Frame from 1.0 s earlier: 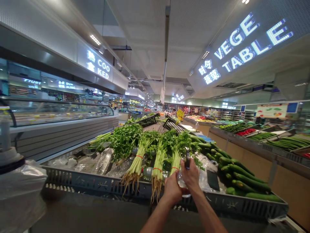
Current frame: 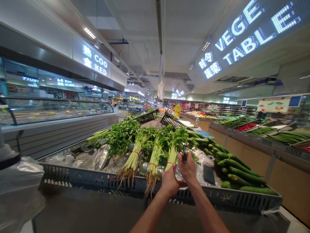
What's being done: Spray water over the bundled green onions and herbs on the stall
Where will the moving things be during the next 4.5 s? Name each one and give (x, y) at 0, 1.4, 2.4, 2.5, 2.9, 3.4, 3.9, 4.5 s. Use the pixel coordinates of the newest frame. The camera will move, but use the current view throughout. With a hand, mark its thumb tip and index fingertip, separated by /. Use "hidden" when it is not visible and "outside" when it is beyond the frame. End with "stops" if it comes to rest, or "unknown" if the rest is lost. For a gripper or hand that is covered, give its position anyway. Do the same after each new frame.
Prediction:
clear spray bottle with black nozzle: (182, 169) (176, 169) (176, 169) (177, 169) (179, 172) (176, 169) (166, 166) (161, 165)
left hand: (187, 185)/(178, 165) (181, 185)/(173, 166) (182, 183)/(174, 165) (182, 184)/(174, 166) (182, 188)/(177, 168) (180, 186)/(174, 166) (170, 181)/(163, 162) (165, 178)/(158, 161)
right hand: (179, 153)/(182, 153) (174, 153)/(177, 156) (174, 153)/(177, 152) (174, 153)/(177, 153) (177, 156)/(180, 156) (174, 154)/(178, 154) (164, 150)/(166, 153) (159, 149)/(161, 151)

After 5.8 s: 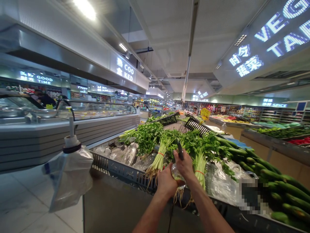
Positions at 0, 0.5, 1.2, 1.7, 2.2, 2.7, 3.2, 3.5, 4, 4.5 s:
clear spray bottle with black nozzle: (177, 168) (177, 166) (186, 169) (199, 176) (213, 188) (215, 186) (215, 183) stops
left hand: (184, 180)/(174, 164) (182, 178)/(173, 162) (192, 181)/(184, 163) (205, 193)/(196, 170) (219, 207)/(210, 182) (217, 203)/(211, 180) (217, 200)/(211, 176) (216, 199)/(210, 175) (220, 201)/(211, 174) (220, 200)/(211, 176)
right hand: (175, 150)/(175, 153) (174, 149)/(176, 152) (183, 150)/(185, 152) (195, 161)/(199, 159) (210, 169)/(212, 166) (211, 168)/(213, 166) (212, 166)/(214, 166) (212, 166)/(213, 163) stops

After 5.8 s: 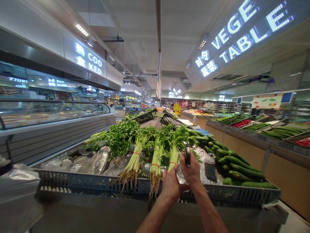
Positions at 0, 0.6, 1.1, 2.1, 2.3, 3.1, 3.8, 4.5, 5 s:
clear spray bottle with black nozzle: (184, 171) (175, 170) (166, 168) (152, 163) (150, 163) (150, 165) (154, 165) (169, 167) (170, 164)
left hand: (187, 185)/(181, 164) (182, 185)/(173, 163) (171, 180)/(164, 162) (157, 173)/(149, 158) (155, 171)/(148, 157) (155, 176)/(150, 160) (160, 176)/(155, 159) (175, 178)/(170, 158) (177, 176)/(171, 158)
right hand: (181, 155)/(183, 153) (173, 153)/(175, 152) (164, 152)/(166, 151) (148, 146)/(150, 148) (146, 145)/(148, 148) (145, 152)/(149, 149) (150, 149)/(153, 147) (165, 150)/(168, 147) (167, 148)/(169, 148)

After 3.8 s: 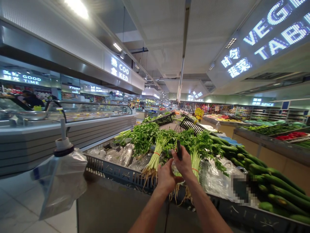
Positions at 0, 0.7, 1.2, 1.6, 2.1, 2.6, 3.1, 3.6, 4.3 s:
clear spray bottle with black nozzle: (176, 166) (192, 170) (193, 168) (196, 170) (205, 173) (207, 172) (209, 173) (212, 174) (213, 173)
left hand: (182, 177)/(177, 160) (198, 183)/(192, 162) (200, 182)/(193, 162) (204, 185)/(195, 164) (211, 188)/(204, 166) (216, 189)/(207, 168) (214, 188)/(207, 168) (213, 186)/(210, 168) (217, 189)/(211, 169)
right hand: (173, 150)/(175, 148) (188, 153)/(191, 151) (190, 151)/(192, 152) (193, 153)/(195, 152) (202, 157)/(205, 156) (204, 156)/(207, 156) (207, 157)/(210, 157) (209, 157)/(212, 156) (210, 156)/(212, 158)

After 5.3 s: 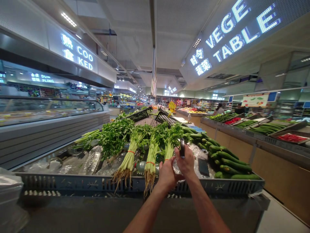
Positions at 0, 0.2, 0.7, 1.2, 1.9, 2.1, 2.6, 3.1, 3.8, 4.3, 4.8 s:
clear spray bottle with black nozzle: (178, 163) (178, 164) (174, 164) (167, 163) (163, 163) (162, 163) (150, 164) (153, 164) (164, 163) (174, 164) (180, 164)
left hand: (183, 175)/(176, 157) (184, 175)/(176, 158) (180, 177)/(173, 159) (172, 175)/(166, 157) (170, 175)/(163, 157) (168, 174)/(161, 156) (154, 174)/(150, 159) (159, 174)/(154, 158) (169, 176)/(164, 158) (179, 177)/(173, 158) (184, 179)/(179, 159)
right hand: (176, 148)/(179, 145) (176, 147)/(179, 146) (172, 149)/(175, 146) (165, 147)/(167, 147) (160, 147)/(163, 146) (158, 147)/(162, 145) (146, 147)/(148, 151) (150, 147)/(152, 146) (162, 146)/(164, 147) (171, 146)/(174, 147) (178, 148)/(181, 149)

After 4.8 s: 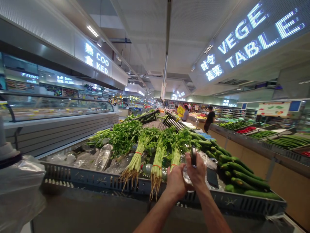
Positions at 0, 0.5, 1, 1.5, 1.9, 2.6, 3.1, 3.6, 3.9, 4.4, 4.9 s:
clear spray bottle with black nozzle: (189, 170) (189, 169) (189, 169) (185, 167) (177, 165) (167, 163) (161, 164) (152, 162) (156, 163) (171, 164) (181, 172)
left hand: (193, 186)/(187, 165) (192, 183)/(189, 163) (191, 183)/(188, 164) (188, 180)/(184, 161) (183, 178)/(177, 160) (171, 175)/(167, 158) (165, 174)/(161, 158) (156, 172)/(152, 157) (161, 172)/(157, 158) (176, 177)/(171, 158) (183, 186)/(181, 165)
right hand: (187, 153)/(190, 155) (188, 153)/(190, 153) (187, 152)/(189, 155) (183, 150)/(185, 151) (175, 148)/(177, 151) (165, 146)/(167, 147) (158, 146)/(160, 147) (150, 144)/(152, 148) (154, 146)/(157, 147) (169, 147)/(171, 149) (180, 154)/(182, 156)

